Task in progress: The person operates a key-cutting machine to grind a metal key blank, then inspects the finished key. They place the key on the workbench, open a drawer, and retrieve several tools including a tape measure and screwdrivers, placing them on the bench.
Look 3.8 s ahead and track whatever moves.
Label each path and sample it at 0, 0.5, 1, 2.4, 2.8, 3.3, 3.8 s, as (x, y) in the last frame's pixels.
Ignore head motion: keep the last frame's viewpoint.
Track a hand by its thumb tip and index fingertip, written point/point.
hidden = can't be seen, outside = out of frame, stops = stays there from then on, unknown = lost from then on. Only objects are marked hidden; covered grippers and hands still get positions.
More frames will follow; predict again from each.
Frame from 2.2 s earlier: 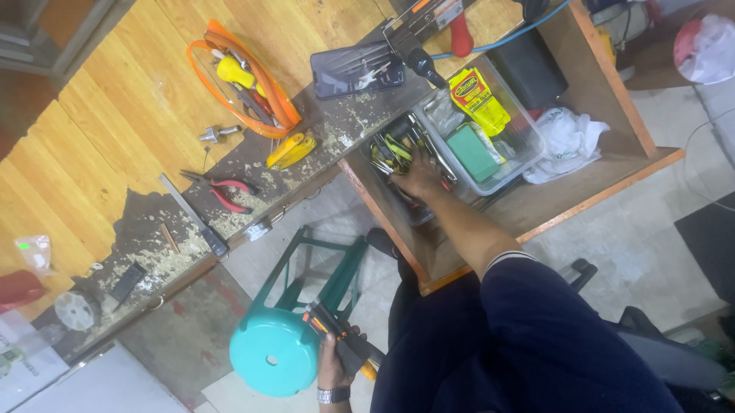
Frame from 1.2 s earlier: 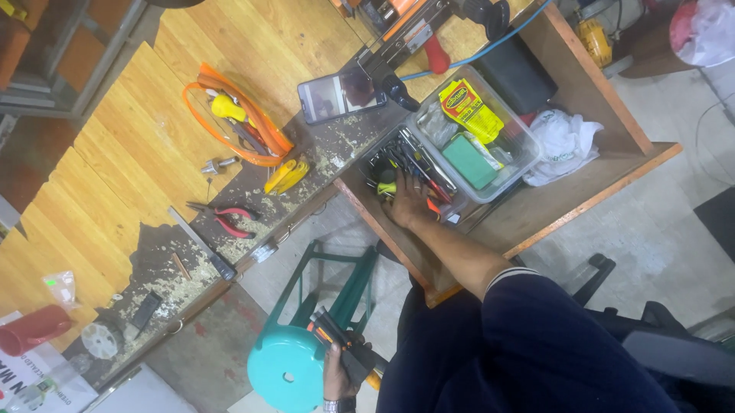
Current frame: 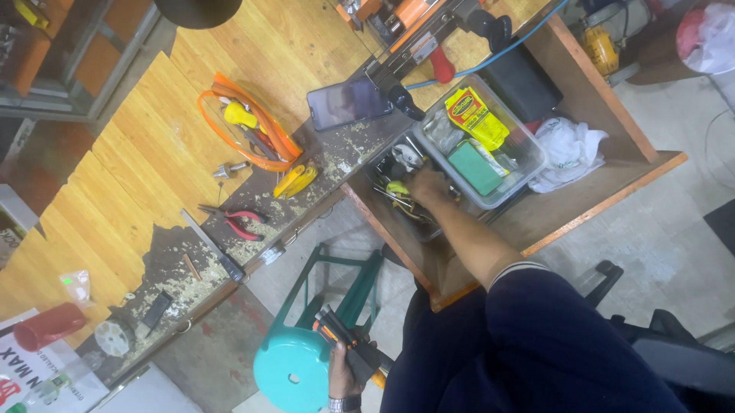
left hand: (339, 341)/(358, 332) (338, 342)/(359, 336) (337, 338)/(355, 331) (339, 335)/(358, 327) (340, 338)/(358, 331) (343, 332)/(361, 325) (342, 327)/(360, 322)
right hand: (403, 173)/(421, 172) (411, 175)/(430, 152) (407, 170)/(427, 158) (407, 202)/(419, 173) (426, 174)/(433, 177) (427, 175)/(444, 180) (425, 186)/(436, 177)

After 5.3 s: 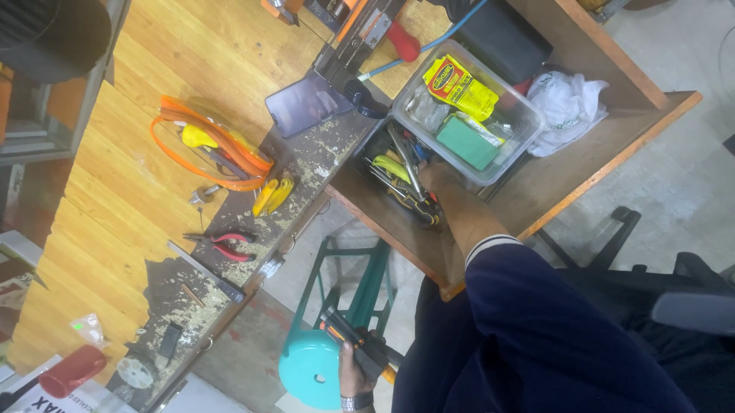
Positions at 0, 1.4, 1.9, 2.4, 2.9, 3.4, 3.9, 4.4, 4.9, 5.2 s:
screwdriver set in black holder: (359, 346) (329, 352) (323, 343) (317, 346) (326, 343) (325, 336) (140, 257) (127, 192) (134, 202) (134, 202)
scraper with yellow and black handle: hidden hidden hidden hidden hidden hidden (101, 257) (102, 225) (72, 208) (84, 227)
thin screwdriver with orange cap: hidden (435, 202) (420, 288) (408, 291) (433, 260) (448, 247) (463, 232) (455, 255) (415, 258) (378, 269)
left hand: (345, 343)/(366, 331) (312, 352)/(332, 337) (309, 342)/(326, 332) (303, 346)/(321, 338) (313, 339)/(322, 333) (315, 339)/(322, 321) (168, 263)/(151, 271) (132, 189)/(124, 191) (88, 217)/(91, 208) (189, 231)/(166, 207)
right hand: (424, 157)/(436, 164) (433, 196)/(427, 187) (416, 286)/(404, 269) (411, 293)/(399, 272) (432, 262)/(433, 259) (449, 244)/(444, 238) (465, 240)/(458, 231) (456, 261)/(455, 250) (416, 267)/(416, 256) (376, 277)/(381, 247)

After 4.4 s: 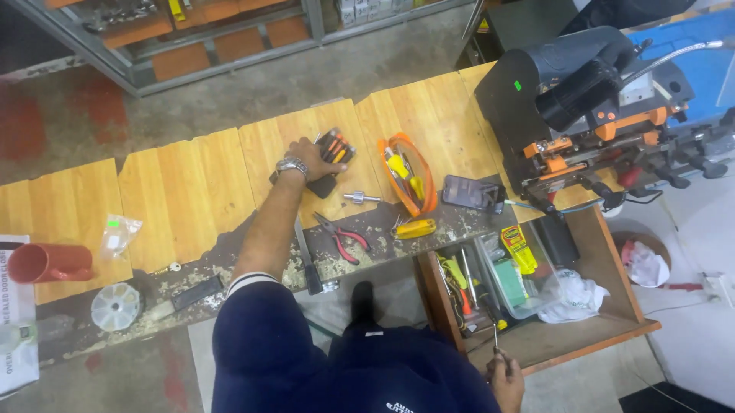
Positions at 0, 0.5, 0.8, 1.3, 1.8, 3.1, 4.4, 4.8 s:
scraper with yellow and black handle: (287, 170) (301, 148) (291, 163) stops
thin screwdriver with orange cap: (497, 351) (488, 332) (473, 321) (479, 328) (459, 290) (431, 357) (437, 336) (440, 314)
silver metal lock cylinder with shaft: (359, 197) (359, 197) (359, 197) (364, 200) (367, 228) (390, 264) (412, 300) (412, 312)
left hand: (349, 166)/(319, 162) (311, 161)/(311, 157) (360, 215)/(358, 190) (356, 207)/(365, 200) (357, 222)/(372, 216) (390, 241)/(394, 232) (424, 317)/(431, 298) (436, 330)/(420, 314)
right hand: (499, 355)/(496, 349) (489, 338)/(484, 332) (475, 325)/(481, 307) (481, 337)/(484, 317) (462, 302)/(453, 289) (412, 347)/(405, 344) (419, 327)/(418, 313) (410, 338)/(427, 281)

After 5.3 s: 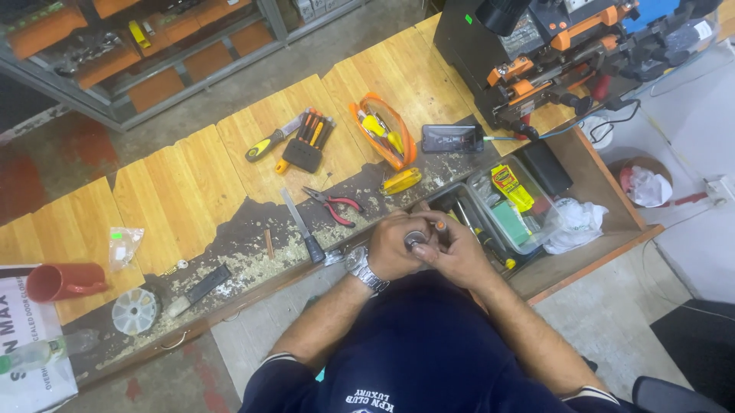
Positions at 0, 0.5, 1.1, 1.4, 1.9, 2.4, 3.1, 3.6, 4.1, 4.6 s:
thin screwdriver with orange cap: (436, 231) (449, 222) (434, 224) (423, 239) (429, 229) (435, 233) (429, 240) (435, 238) (432, 249) (442, 238)
silver metal lock cylinder with shaft: (415, 241) (406, 237) (387, 226) (390, 222) (408, 225) (416, 221) (407, 222) (410, 219) (397, 214) (408, 214)
left hand: (439, 244)/(423, 242) (434, 240)/(418, 246) (365, 190)/(384, 216) (350, 198)/(399, 216) (415, 237)/(429, 199) (420, 240)/(424, 184) (410, 221)/(417, 201) (409, 216)/(417, 197) (381, 195)/(392, 179) (399, 199)/(405, 180)
right hand: (409, 246)/(414, 212) (436, 229)/(417, 212) (417, 229)/(418, 231) (402, 240)/(412, 256) (417, 228)/(412, 236) (411, 237)/(406, 235) (417, 238)/(425, 264) (422, 238)/(416, 260) (410, 251)/(412, 252) (428, 234)/(428, 255)

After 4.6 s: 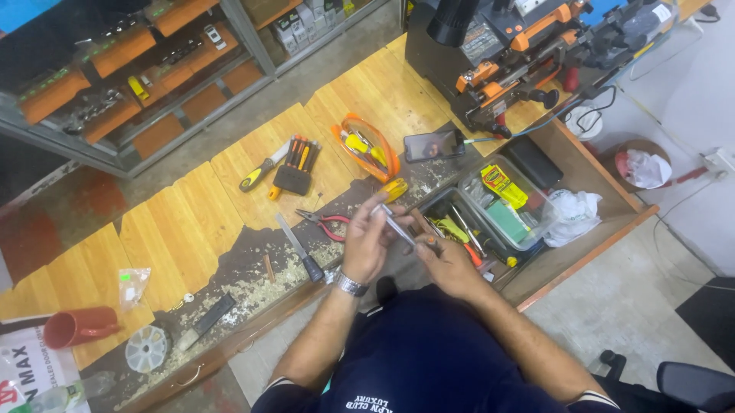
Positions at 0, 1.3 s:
silver metal lock cylinder with shaft: (394, 225) (422, 240)
left hand: (383, 212)/(387, 193) (447, 249)/(445, 224)
right hand: (415, 242)/(418, 262) (438, 228)/(427, 230)

